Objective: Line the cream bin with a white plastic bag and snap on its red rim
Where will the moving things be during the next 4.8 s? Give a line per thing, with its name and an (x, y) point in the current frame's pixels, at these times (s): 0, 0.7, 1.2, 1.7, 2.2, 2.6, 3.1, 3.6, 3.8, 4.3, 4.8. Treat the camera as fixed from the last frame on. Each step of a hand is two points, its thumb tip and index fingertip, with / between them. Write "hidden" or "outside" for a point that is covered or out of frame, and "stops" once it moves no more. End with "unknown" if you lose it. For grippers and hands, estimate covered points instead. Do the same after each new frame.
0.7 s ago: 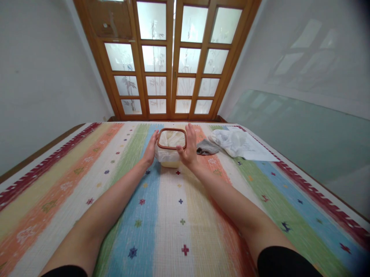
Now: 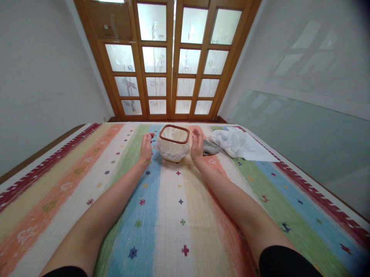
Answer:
cream bin with white liner and red rim: (173, 144) (175, 145) (175, 145) (182, 141) (179, 140) (172, 142) (172, 143) (172, 147) stops
left hand: (149, 136)/(155, 135) (158, 140)/(161, 140) (162, 141)/(162, 133) (158, 145)/(162, 145) (164, 144)/(162, 132) (155, 139)/(156, 132) (159, 140)/(158, 132) (162, 143)/(158, 133) (155, 139)/(158, 134) (156, 138)/(160, 133) unknown
right hand: (194, 136)/(195, 128) (198, 134)/(193, 130) (180, 144)/(191, 128) (200, 136)/(201, 133) (178, 141)/(187, 130) (185, 138)/(185, 135) (188, 136)/(184, 128) (186, 137)/(188, 123) (187, 136)/(189, 125) (192, 136)/(184, 130) (191, 137)/(191, 126)

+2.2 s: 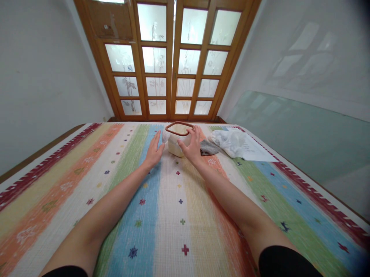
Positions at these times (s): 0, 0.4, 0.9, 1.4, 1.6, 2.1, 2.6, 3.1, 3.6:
cream bin with white liner and red rim: (179, 140) (173, 142) (172, 143) (172, 147) (173, 148) (172, 147) (171, 148) (170, 151) (171, 151)
left hand: (165, 144)/(162, 132) (155, 139)/(156, 132) (159, 140)/(159, 131) (162, 143)/(159, 133) (156, 139)/(159, 134) (156, 138)/(161, 133) unknown
right hand: (179, 141)/(187, 130) (186, 138)/(185, 135) (188, 136)/(184, 128) (186, 137)/(188, 123) (187, 136)/(189, 125) (192, 136)/(184, 130) stops

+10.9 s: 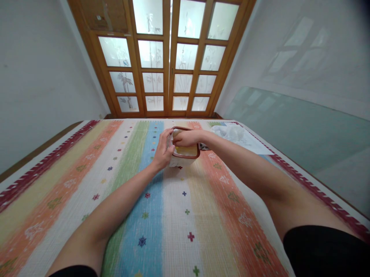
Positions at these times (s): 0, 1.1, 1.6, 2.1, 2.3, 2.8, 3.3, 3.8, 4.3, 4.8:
cream bin with white liner and red rim: (184, 148) (185, 140) (185, 140) (185, 139) (184, 139) (186, 139) (190, 136) stops
gray cloth: (204, 147) (204, 147) (207, 145) (208, 150) (208, 151) (209, 154) (204, 152) (205, 157) (202, 160) (201, 161)
left hand: (175, 146)/(174, 131) (174, 153)/(168, 137) (173, 153)/(170, 143) (173, 153)/(171, 143) (173, 153)/(171, 143) (173, 153)/(171, 143) (166, 148)/(166, 142) (191, 154)/(189, 147) (193, 156)/(189, 152) (191, 150)/(185, 156)
right hand: (176, 146)/(177, 149) (197, 142)/(194, 136) (207, 147)/(206, 145) (210, 155)/(206, 151) (208, 147)/(206, 145) (205, 149)/(207, 149) (209, 134)/(206, 138) (204, 138)/(198, 144) (200, 142)/(197, 145) (198, 143)/(193, 147)

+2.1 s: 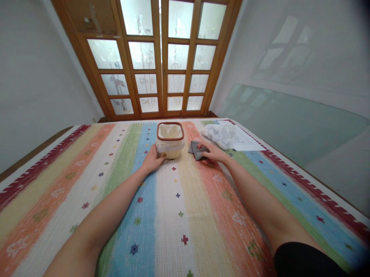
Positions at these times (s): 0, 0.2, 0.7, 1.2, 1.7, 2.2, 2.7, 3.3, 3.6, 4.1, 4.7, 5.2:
gray cloth: (197, 150) (197, 150) (199, 154) (191, 152) (189, 158) (186, 161) (185, 163) (177, 159) (185, 159) (187, 151) (177, 149) (179, 151)
left hand: (165, 154)/(162, 144) (165, 155)/(162, 144) (165, 155)/(162, 145) (156, 150)/(156, 144) (180, 155)/(179, 148) (182, 157)/(179, 152) (180, 151)/(174, 157) (168, 138)/(164, 144) (163, 137)/(168, 141) (175, 143)/(172, 132) (168, 143)/(170, 133) (171, 141)/(170, 134)
right hand: (202, 154)/(198, 150) (200, 146)/(197, 144) (197, 148)/(199, 148) (199, 133)/(197, 137) (193, 138)/(188, 144) (190, 142)/(187, 145) (188, 143)/(183, 147) (184, 159)/(178, 160) (192, 144)/(185, 147) (195, 137)/(189, 138) (185, 148)/(185, 148) (193, 139)/(185, 142)

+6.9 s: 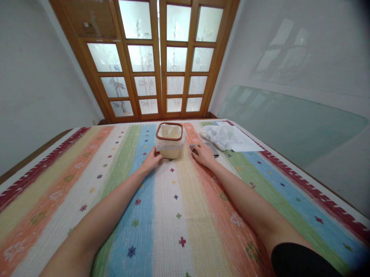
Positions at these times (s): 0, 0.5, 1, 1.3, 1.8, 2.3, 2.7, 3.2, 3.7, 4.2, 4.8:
cream bin with white liner and red rim: (170, 141) (175, 141) (184, 131) (191, 128) (194, 127) stops
left hand: (163, 155)/(163, 149) (165, 158)/(165, 155) (163, 158)/(165, 149) (163, 158)/(164, 150) (162, 157)/(164, 151) (160, 159)/(160, 152) (161, 163)/(160, 153) (160, 161)/(159, 153) (161, 163)/(160, 154) (162, 164)/(161, 153) unknown
right hand: (193, 152)/(194, 151) (186, 144)/(188, 131) (191, 132)/(192, 128) (199, 128)/(199, 124) (201, 130)/(199, 123) (163, 159)/(163, 153) (163, 161)/(163, 153) (164, 162)/(163, 153) (165, 165)/(165, 154) stops

